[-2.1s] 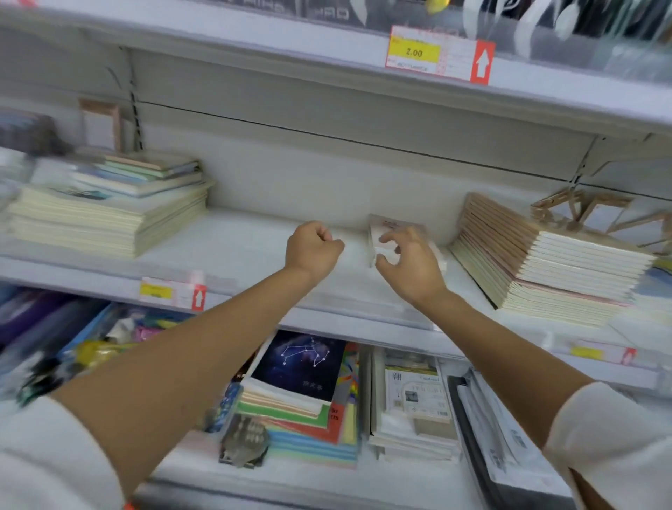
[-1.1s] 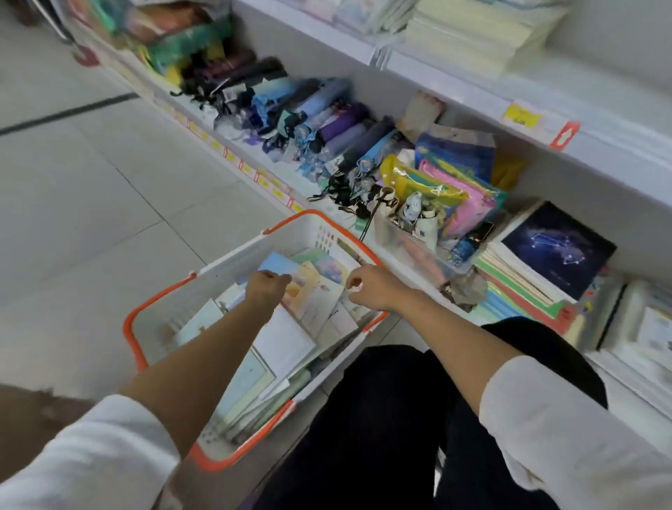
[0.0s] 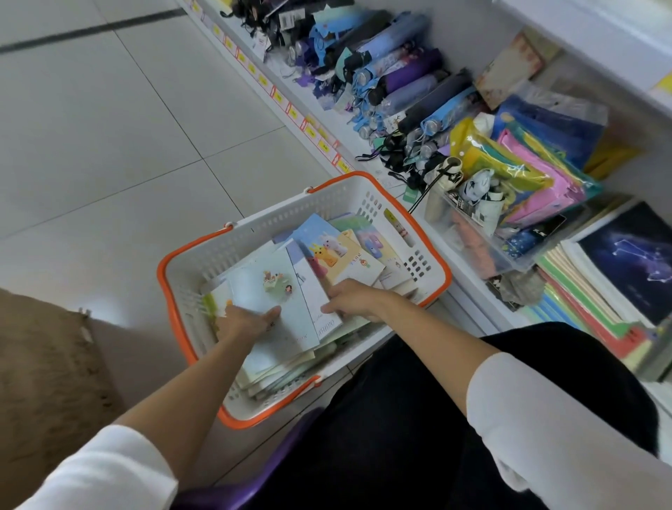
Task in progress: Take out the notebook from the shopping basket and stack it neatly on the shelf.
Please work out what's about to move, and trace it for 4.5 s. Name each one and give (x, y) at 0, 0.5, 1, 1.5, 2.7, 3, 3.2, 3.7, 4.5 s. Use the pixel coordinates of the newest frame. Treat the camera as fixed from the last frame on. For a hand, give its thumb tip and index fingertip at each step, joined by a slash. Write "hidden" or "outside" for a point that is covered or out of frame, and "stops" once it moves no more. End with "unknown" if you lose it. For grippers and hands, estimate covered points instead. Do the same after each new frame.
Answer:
white notebook with blue band and windmill: (313, 289) (340, 228) (366, 221) (528, 181) outside outside outside outside outside
pale blue notebook with small illustration: (272, 308) (275, 277) (369, 271) hidden hidden hidden hidden hidden hidden
left hand: (280, 308)/(232, 313) (271, 279)/(257, 279) (350, 219)/(344, 212) (519, 158)/(505, 157) outside outside outside outside outside
right hand: (324, 310)/(331, 301) (382, 226)/(373, 213) (425, 241)/(414, 219) (583, 229)/(581, 199) outside outside outside outside outside

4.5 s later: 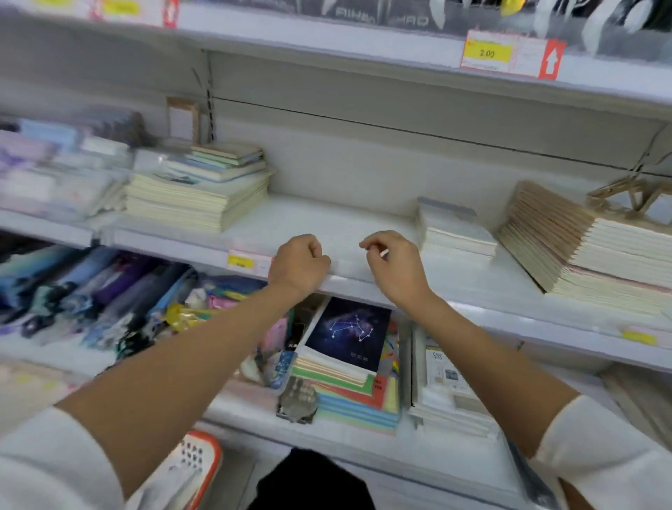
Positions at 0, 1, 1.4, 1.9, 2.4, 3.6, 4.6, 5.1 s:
blue notebook with three cartoon bunnies: hidden outside outside outside outside (422, 263) (471, 228) (466, 218)
English notebook with balloon animals: hidden outside outside outside hidden (451, 228) hidden hidden
left hand: (320, 262)/(320, 264) outside outside outside outside (382, 298)/(371, 266) (446, 239)/(430, 228) (438, 228)/(432, 220)
right hand: (374, 251)/(359, 248) outside outside/(89, 506) (107, 506)/(118, 473) outside (459, 274)/(461, 262) (476, 252)/(483, 246) (480, 242)/(487, 231)

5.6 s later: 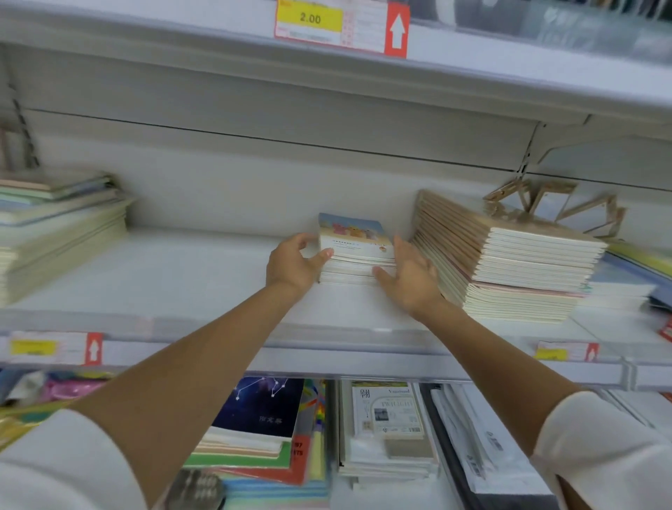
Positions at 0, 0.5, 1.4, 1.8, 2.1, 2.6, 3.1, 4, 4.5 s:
blue notebook with three cartoon bunnies: (355, 237) (338, 256) hidden hidden hidden hidden hidden hidden hidden
English notebook with balloon animals: hidden hidden hidden hidden hidden hidden hidden outside (252, 290)
left hand: (330, 248)/(314, 239) (111, 369)/(113, 396) outside unknown
right hand: (376, 265)/(396, 234) (176, 385)/(180, 365) outside outside outside outside outside outside (316, 321)/(300, 278)

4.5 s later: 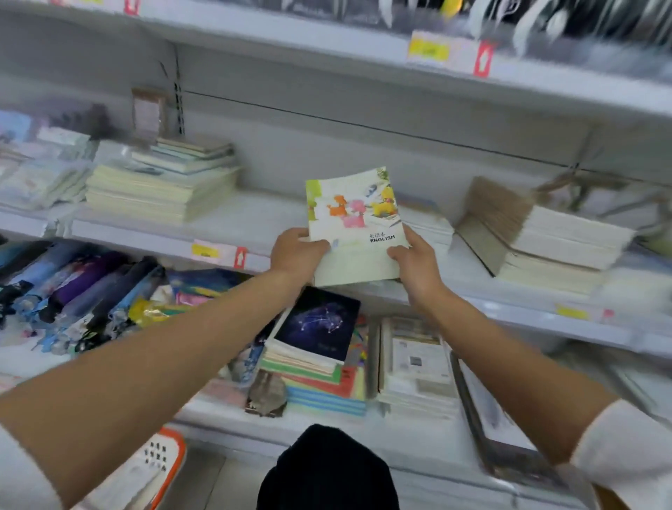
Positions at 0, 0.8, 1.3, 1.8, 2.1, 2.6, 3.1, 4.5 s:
English notebook with balloon animals: (356, 226) (418, 213) (416, 210) (415, 207) (418, 214) stops
left hand: (327, 246)/(318, 239) (399, 223)/(393, 211) (401, 218)/(394, 209) (390, 201)/(394, 204) (342, 209)/(340, 224) (134, 327)/(114, 342) outside outside
right hand: (392, 255)/(385, 224) (427, 228)/(431, 220) (428, 221)/(442, 216) (419, 219)/(436, 203) (371, 231)/(369, 223) (185, 329)/(180, 327) (66, 486)/(64, 490) outside

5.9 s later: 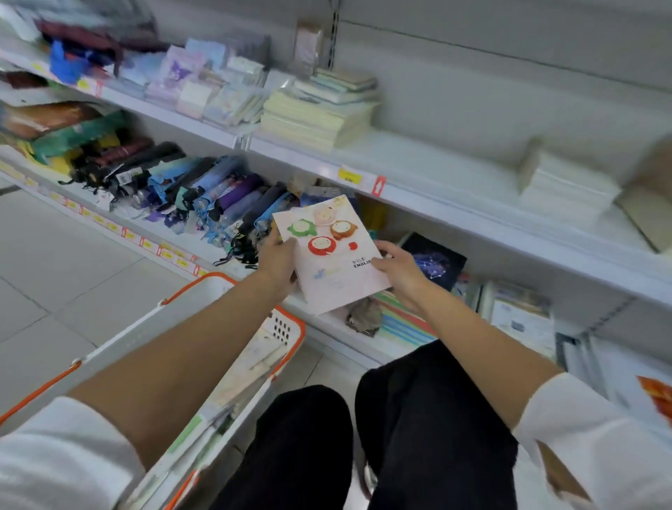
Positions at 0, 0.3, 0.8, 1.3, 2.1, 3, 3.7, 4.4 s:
pink English notebook with round cartoon figures: (331, 253) (446, 203) (583, 170) (574, 177) (566, 168) (564, 165) (564, 165) hidden
left hand: (294, 243)/(292, 221) (414, 223)/(420, 214) (546, 180)/(539, 159) (552, 172)/(544, 168) (541, 168)/(534, 162) (460, 157)/(461, 165) (227, 262)/(230, 272) (155, 381)/(160, 383)
right hand: (372, 264)/(367, 248) (493, 227)/(490, 206) (627, 200)/(627, 181) (601, 190)/(617, 189) (594, 183)/(607, 178) (497, 170)/(503, 169) (258, 286)/(261, 283) (237, 358)/(243, 349)

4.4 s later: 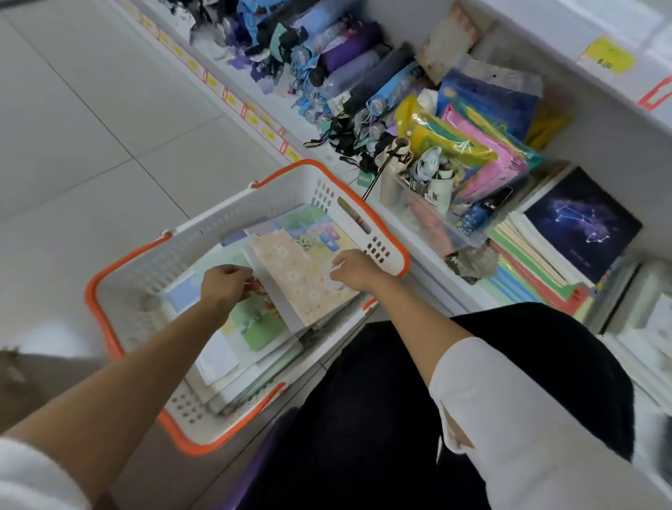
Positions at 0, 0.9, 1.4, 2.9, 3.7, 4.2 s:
peach patterned notebook: (302, 276) (283, 267) (299, 243) hidden hidden hidden
green and yellow notebook with blue and purple figures: (320, 236) (305, 238) (336, 199) outside outside outside
left hand: (245, 275)/(249, 278) (298, 238)/(281, 252) (318, 198)/(324, 186) outside outside outside
right hand: (331, 274)/(336, 263) (302, 283)/(318, 280) (376, 226)/(375, 199) outside outside outside

